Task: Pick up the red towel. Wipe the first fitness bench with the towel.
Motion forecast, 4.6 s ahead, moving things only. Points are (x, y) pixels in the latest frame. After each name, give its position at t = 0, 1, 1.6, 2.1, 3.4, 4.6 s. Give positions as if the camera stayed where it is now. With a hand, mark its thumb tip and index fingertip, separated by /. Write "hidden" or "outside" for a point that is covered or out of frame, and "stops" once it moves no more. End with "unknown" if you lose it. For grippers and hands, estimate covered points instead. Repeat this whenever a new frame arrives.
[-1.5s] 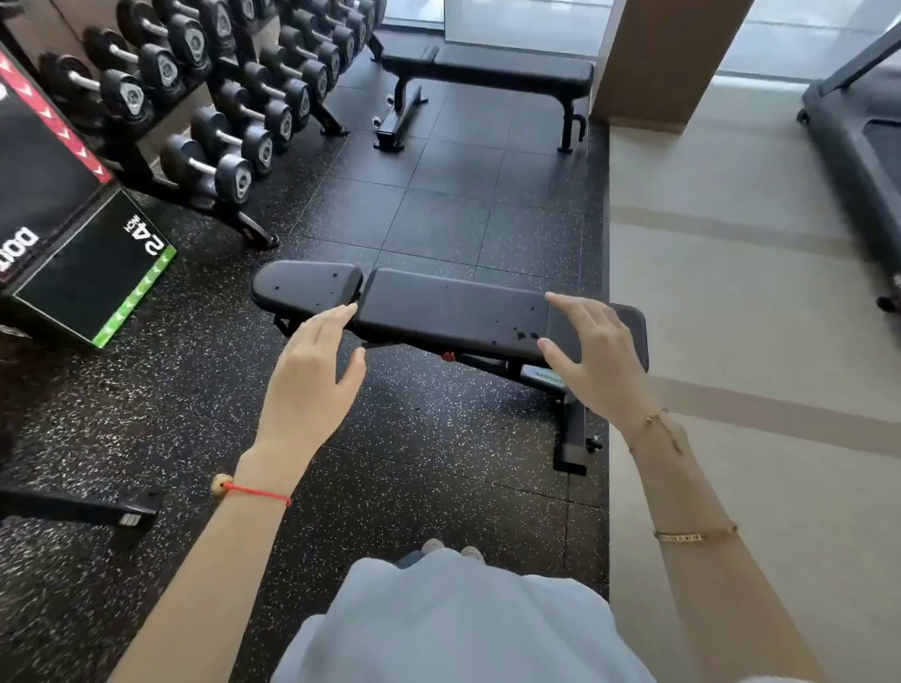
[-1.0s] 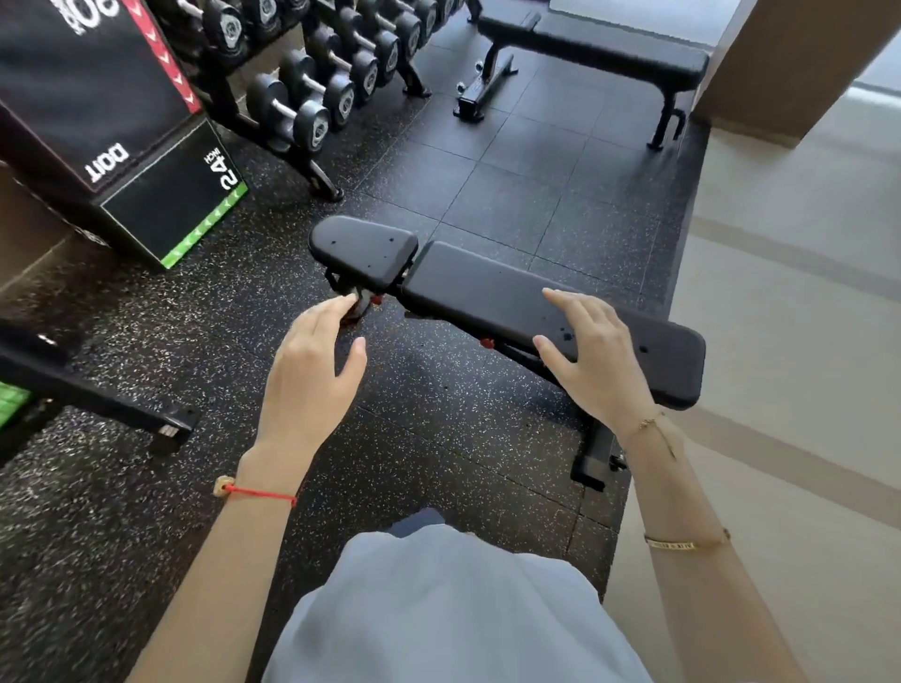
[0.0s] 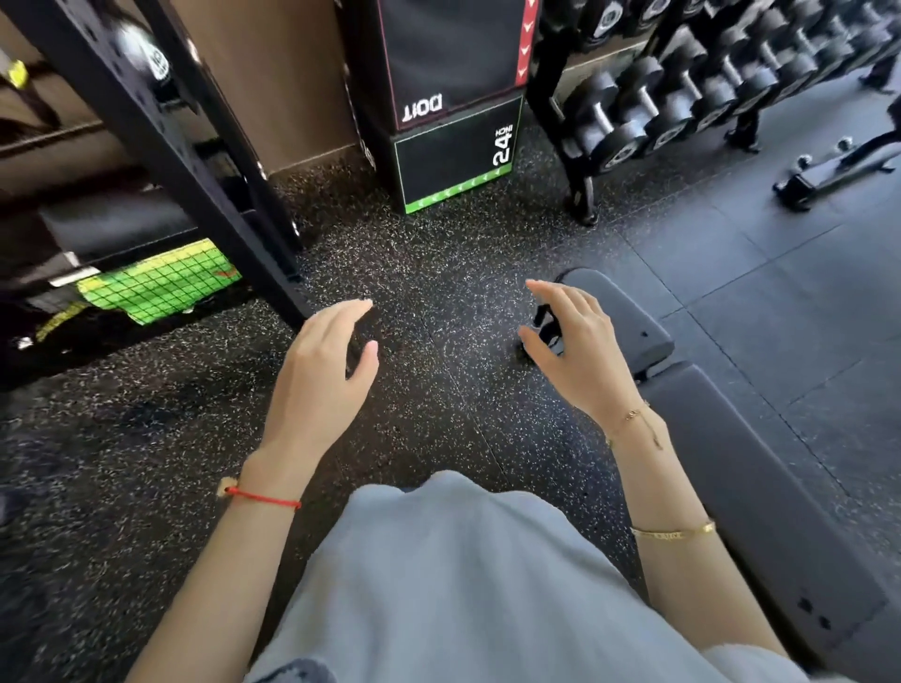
left hand: (369, 342)/(367, 301) (370, 7)/outside outside outside outside outside
right hand: (526, 326)/(531, 282) (461, 7)/outside outside outside outside outside

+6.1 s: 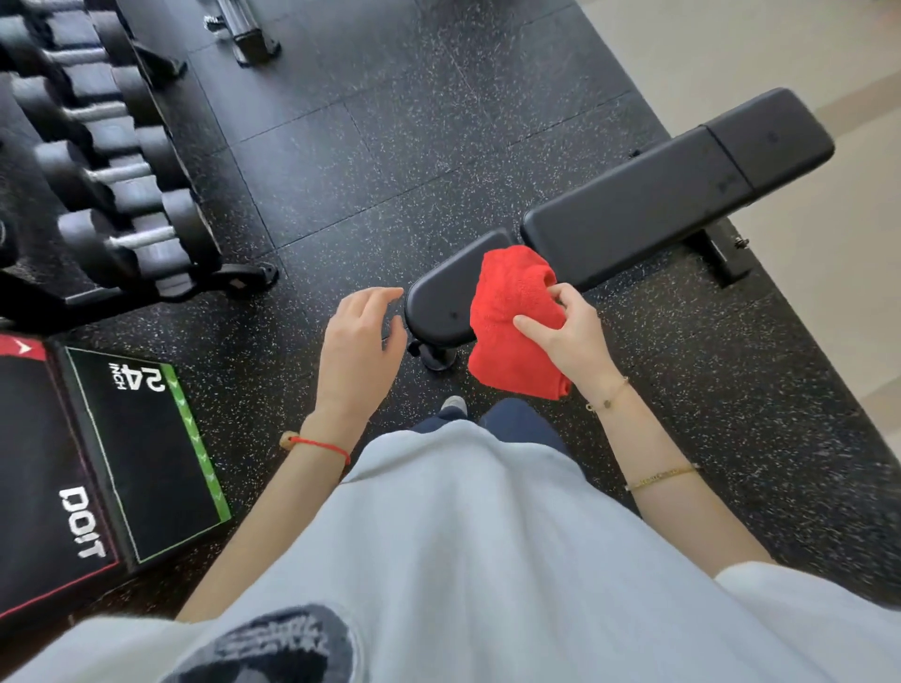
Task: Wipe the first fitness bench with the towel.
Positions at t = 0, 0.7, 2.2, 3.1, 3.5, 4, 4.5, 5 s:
red towel: (517, 323) (542, 272) (501, 300) (477, 304) (461, 312) (461, 314) (482, 303) (484, 311)
left hand: (392, 320)/(395, 295) (443, 290)/(440, 273) (436, 310)/(430, 298) (428, 319)/(421, 306) (422, 331)/(418, 320) (423, 334)/(417, 323) (439, 322)/(430, 311) (438, 322)/(429, 312)
right hand: (516, 320)/(534, 307) (535, 278)/(543, 266) (484, 309)/(475, 287) (467, 309)/(452, 294) (451, 316)/(434, 304) (450, 320)/(434, 306) (470, 307)/(455, 291) (474, 316)/(458, 301)

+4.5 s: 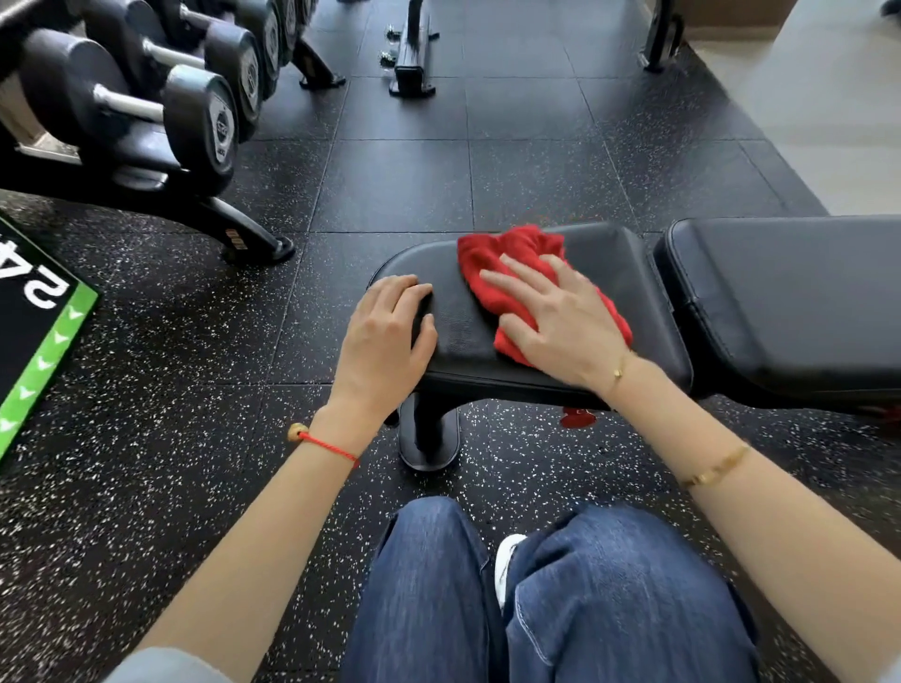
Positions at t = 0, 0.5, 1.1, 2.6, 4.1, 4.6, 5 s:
red towel: (536, 292) (531, 310) (581, 311) (595, 261) (551, 279) (598, 283) (571, 323)
left hand: (425, 319)/(420, 292) (425, 319)/(417, 296) (456, 295)/(450, 267) (452, 300)/(453, 271) (379, 307)/(387, 273) (450, 294)/(457, 269) (451, 302)/(455, 278)
right hand: (505, 314)/(489, 274) (506, 335)/(485, 293) (554, 337)/(533, 294) (557, 269)/(550, 233) (522, 291)/(504, 255) (567, 296)/(557, 257) (550, 349)/(525, 303)

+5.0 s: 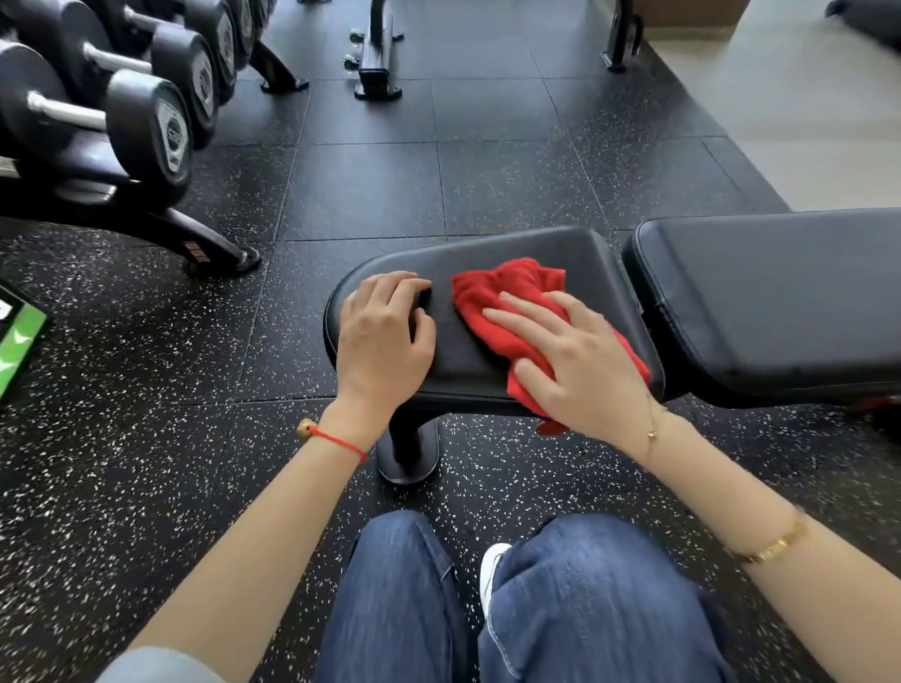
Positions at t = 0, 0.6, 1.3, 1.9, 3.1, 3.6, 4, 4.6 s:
red towel: (541, 331) (542, 339) (571, 334) (531, 303) (546, 321) (709, 301) (748, 277) (756, 262)
left hand: (417, 314)/(420, 288) (418, 314)/(422, 289) (418, 316)/(421, 290) (417, 315)/(421, 290) (421, 320)/(424, 295) (530, 314)/(532, 287) (635, 314)/(622, 288) (628, 318)/(623, 292)
right hand: (520, 359)/(493, 312) (518, 365)/(494, 316) (543, 361)/(523, 311) (500, 324)/(484, 280) (515, 342)/(497, 299) (674, 311)/(658, 271) (717, 286)/(698, 247) (726, 277)/(702, 239)

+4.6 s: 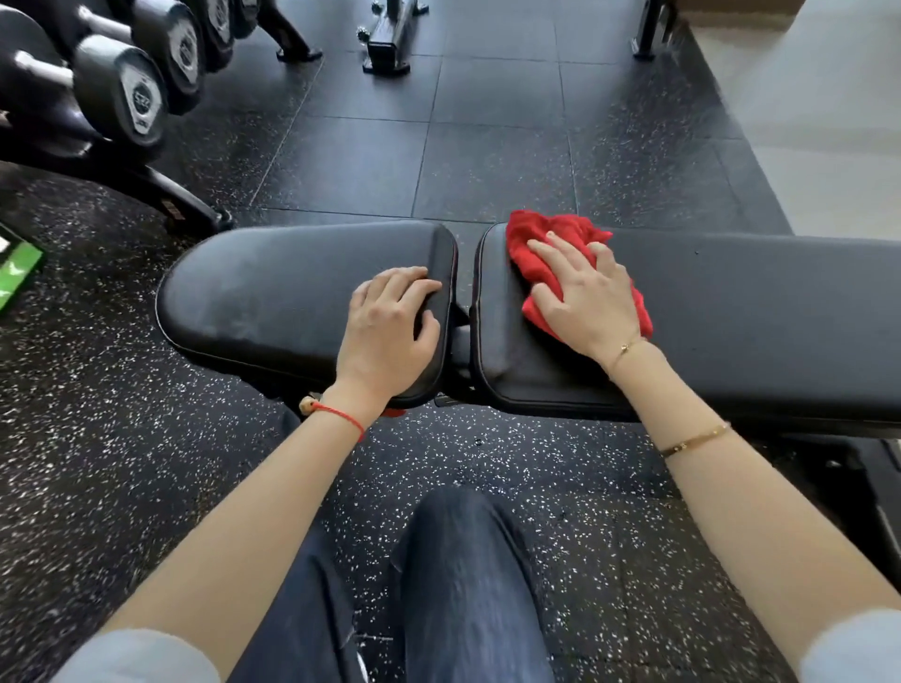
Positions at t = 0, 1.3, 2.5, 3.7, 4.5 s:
red towel: (574, 273) (579, 275) (620, 301) (698, 304) (696, 269)
left hand: (425, 312)/(432, 287) (424, 315)/(432, 289) (441, 323)/(436, 291) (533, 309)/(534, 273) (551, 325)/(556, 299)
right hand: (537, 284)/(533, 244) (538, 274)/(543, 235) (585, 305)/(579, 264) (661, 312)/(651, 270) (653, 272)/(643, 236)

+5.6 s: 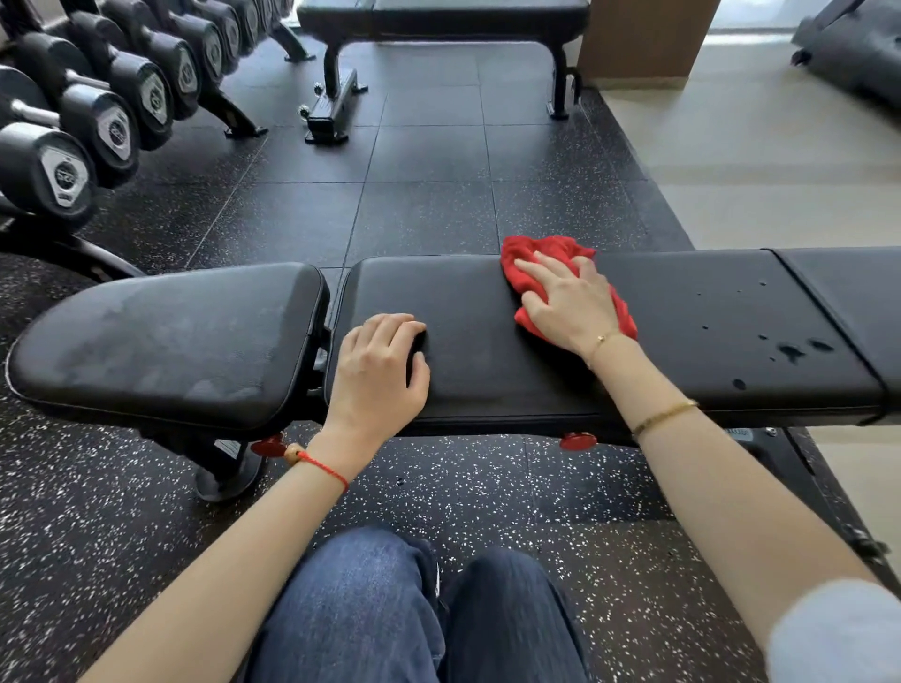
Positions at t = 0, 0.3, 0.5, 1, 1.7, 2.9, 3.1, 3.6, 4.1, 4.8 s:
red towel: (565, 289) (520, 344) (585, 314) (571, 344) (613, 315) (665, 358) (663, 325) (665, 308) (689, 339) (809, 331)
left hand: (414, 358)/(416, 336) (416, 359)/(416, 333) (418, 357)/(416, 332) (418, 356)/(416, 332) (416, 358)/(414, 333) (416, 358)/(415, 335) (453, 349)/(453, 328) (557, 347)/(553, 314) (563, 347)/(558, 323) (625, 355)/(611, 330)
right hand: (528, 292)/(519, 261) (495, 366)/(471, 325) (553, 322)/(539, 288) (546, 360)/(524, 319) (580, 320)/(568, 285) (631, 363)/(620, 321) (620, 326)/(616, 292) (630, 309)/(626, 276) (667, 353)/(643, 312) (775, 340)/(752, 303)

